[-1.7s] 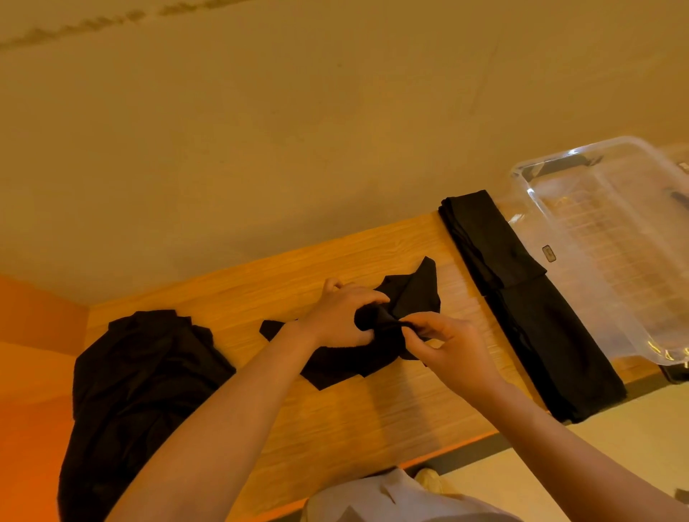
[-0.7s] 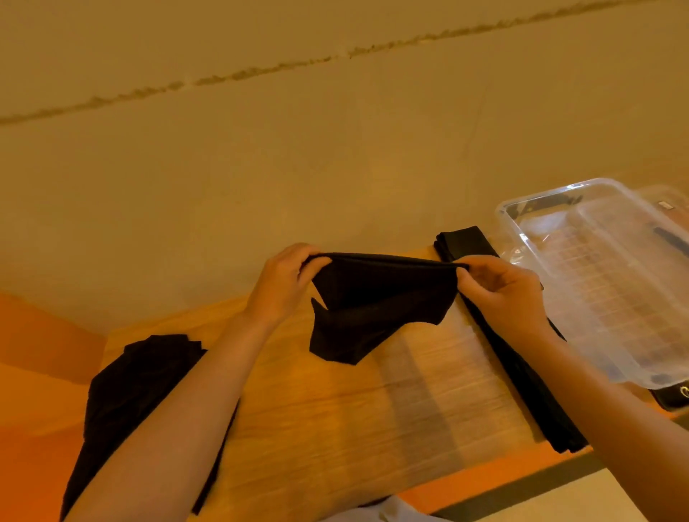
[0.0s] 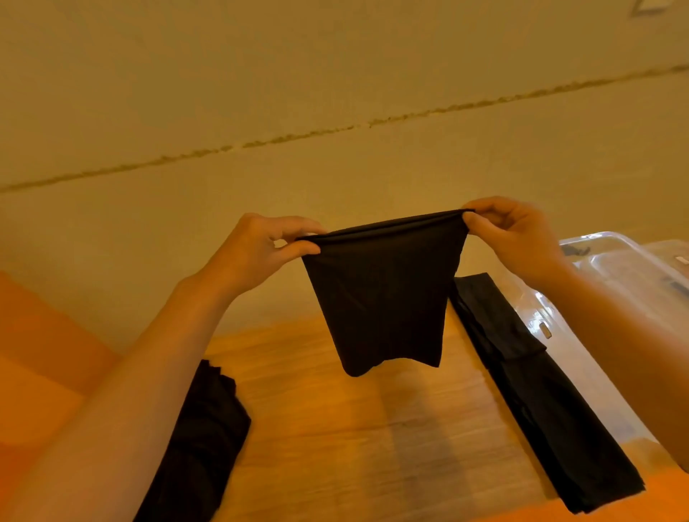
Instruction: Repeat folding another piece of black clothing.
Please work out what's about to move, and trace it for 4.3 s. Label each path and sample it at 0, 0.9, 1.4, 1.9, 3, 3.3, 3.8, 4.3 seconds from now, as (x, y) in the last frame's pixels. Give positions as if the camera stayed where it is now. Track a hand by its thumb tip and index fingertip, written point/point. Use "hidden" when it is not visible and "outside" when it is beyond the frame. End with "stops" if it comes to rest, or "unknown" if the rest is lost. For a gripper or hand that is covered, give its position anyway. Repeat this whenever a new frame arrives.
small black fabric piece: (385, 291) (361, 279) (377, 410) (383, 424) (381, 424) (379, 416) (374, 403) (374, 428)
left hand: (317, 247)/(328, 225) (296, 299)/(296, 288) (346, 519)/(348, 514) (385, 462)/(371, 428) (356, 400)/(330, 373) (355, 353)/(336, 332) (340, 354)/(332, 331) outside/(363, 483)
right hand: (466, 215)/(459, 208) (427, 271)/(415, 258) (468, 479)/(453, 465) (387, 465)/(380, 428) (387, 397)/(402, 363) (369, 351)/(384, 323) (384, 352)/(386, 324) (429, 517)/(413, 470)

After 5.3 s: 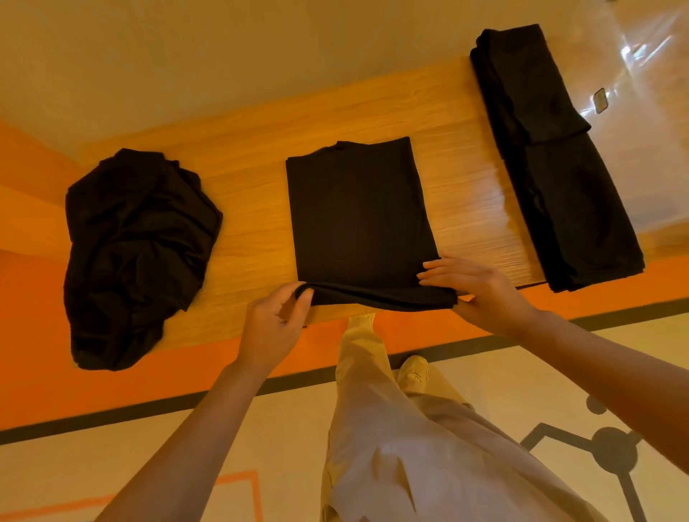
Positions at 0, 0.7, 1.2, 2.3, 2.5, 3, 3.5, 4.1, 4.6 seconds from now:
small black fabric piece: (364, 226) (362, 204) (357, 197) (364, 208) (364, 207) (368, 224) (370, 248) (372, 243) (377, 241)
left hand: (309, 293)/(311, 283) (305, 230)/(306, 236) (321, 228)/(303, 208) (311, 166)/(304, 164) (310, 166)/(302, 166) (308, 232)/(314, 213) (324, 287)/(319, 282) (354, 261)/(344, 225) (340, 228)/(332, 200)
right hand: (435, 295)/(420, 278) (424, 201)/(426, 202) (415, 206)/(416, 179) (393, 153)/(390, 140) (393, 154)/(398, 148) (418, 204)/(408, 183) (438, 270)/(429, 245) (410, 250)/(413, 216) (423, 224)/(422, 190)

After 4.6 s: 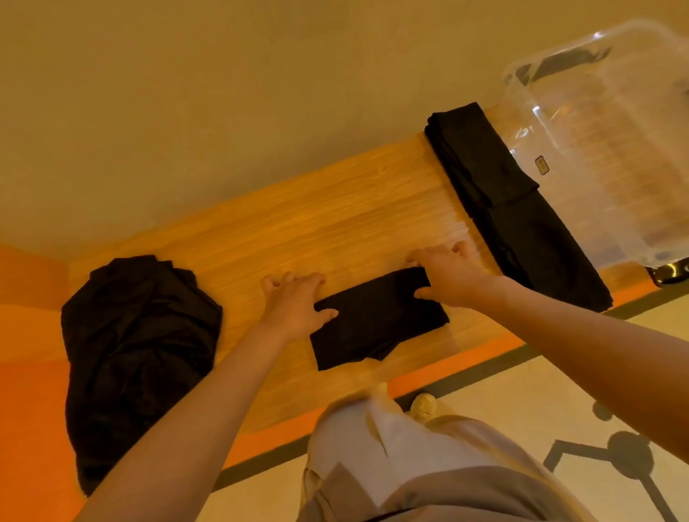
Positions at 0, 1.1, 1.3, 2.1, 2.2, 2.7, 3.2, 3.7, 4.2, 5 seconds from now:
small black fabric piece: (377, 317) (455, 319) (477, 309) (542, 253) (542, 255) (546, 257) (547, 251) (552, 255) (552, 255) hidden
left hand: (338, 305)/(325, 277) (415, 279)/(407, 276) (437, 266)/(435, 258) (549, 180)/(539, 170) (541, 184)/(534, 173) (541, 256)/(552, 224) (521, 276)/(516, 253) (446, 345)/(431, 315) (300, 382)/(287, 353) (138, 429)/(134, 409)
right hand: (413, 289)/(406, 256) (519, 323)/(526, 318) (543, 330)/(556, 325) (599, 287)/(607, 294) (602, 289)/(610, 295) (545, 289)/(566, 271) (554, 295)/(556, 278) (495, 330)/(478, 307) (326, 350)/(333, 330) (162, 417)/(160, 382)

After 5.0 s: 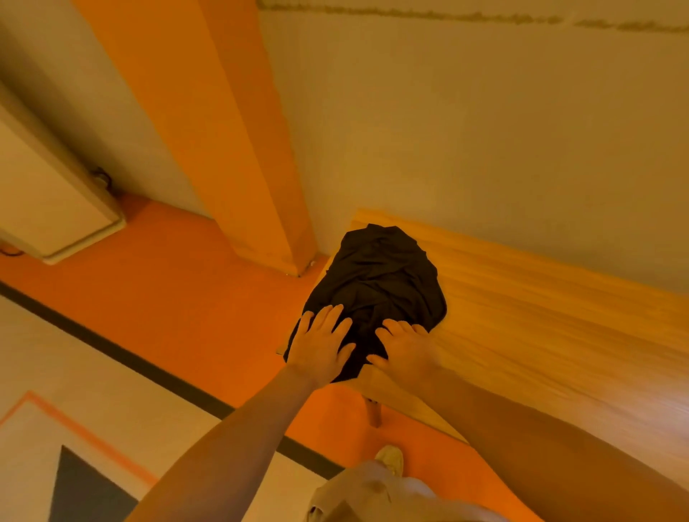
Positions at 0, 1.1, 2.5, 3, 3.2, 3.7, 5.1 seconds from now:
large black sleeveless garment piece: (375, 291) (414, 275) (428, 233) (531, 169) (603, 163) outside outside
left hand: (353, 342)/(345, 327) (367, 258)/(371, 249) (438, 140)/(415, 167) outside outside outside outside
right hand: (368, 349)/(376, 325) (464, 224)/(455, 217) (524, 143)/(516, 137) outside outside outside unknown

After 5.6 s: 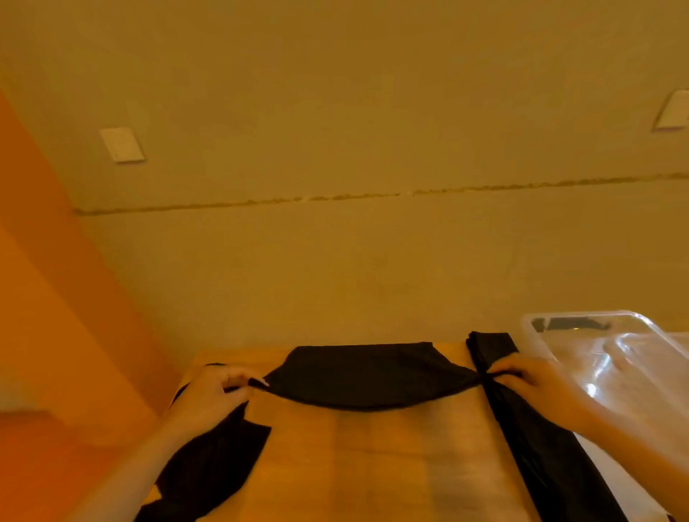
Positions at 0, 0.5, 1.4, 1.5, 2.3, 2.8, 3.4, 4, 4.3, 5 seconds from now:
large black sleeveless garment piece: (371, 377) (367, 450) (371, 445) (373, 444) (378, 443) (380, 437) (380, 436) (377, 444) (381, 440) (380, 432)
left hand: (257, 395)/(267, 391) outside (312, 462)/(301, 427) (316, 466)/(303, 438) (309, 375)/(297, 360) (316, 363)/(313, 365) (330, 391)/(325, 376) (328, 382)/(323, 366) (313, 476)/(321, 447) outside/(318, 476)
right hand: (500, 381)/(488, 379) outside (415, 445)/(416, 414) (422, 448)/(426, 421) (395, 410)/(400, 387) (395, 409)/(399, 388) (395, 410)/(399, 389) (393, 382)/(393, 364) (421, 456)/(410, 430) (435, 514)/(436, 463)

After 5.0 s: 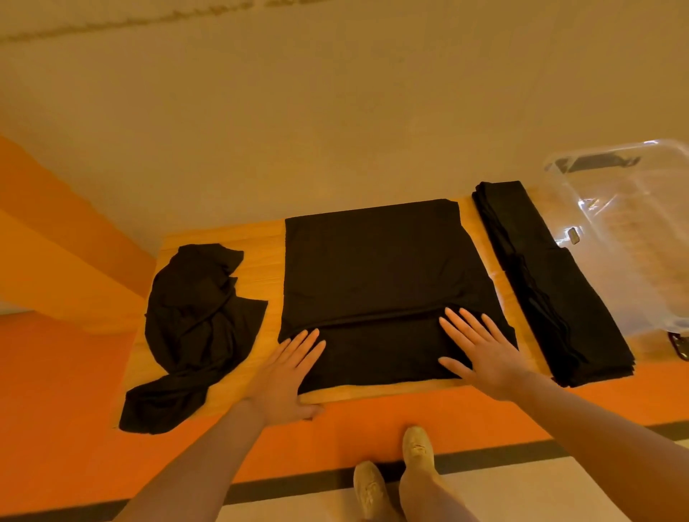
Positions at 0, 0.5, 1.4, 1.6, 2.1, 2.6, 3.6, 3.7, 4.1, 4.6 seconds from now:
large black sleeveless garment piece: (385, 293) (389, 305) (386, 294) (389, 299) (388, 311) (391, 321) (399, 344) (400, 337) (396, 293) (387, 268)
left hand: (329, 405)/(325, 337) (275, 447)/(309, 400) (264, 355)/(273, 344) (267, 370)/(282, 358) (265, 394)/(279, 377) (256, 403)/(273, 384) (254, 395)/(262, 386) (254, 384)/(262, 377) (281, 256)/(277, 275) (331, 303)/(319, 278)
right hand: (445, 356)/(443, 314) (526, 414)/(486, 368) (515, 359)/(504, 350) (535, 373)/(525, 361) (551, 376)/(535, 359) (552, 403)/(541, 383) (569, 363)/(554, 352) (567, 359)/(548, 345) (513, 241)/(504, 248) (452, 286)/(448, 264)

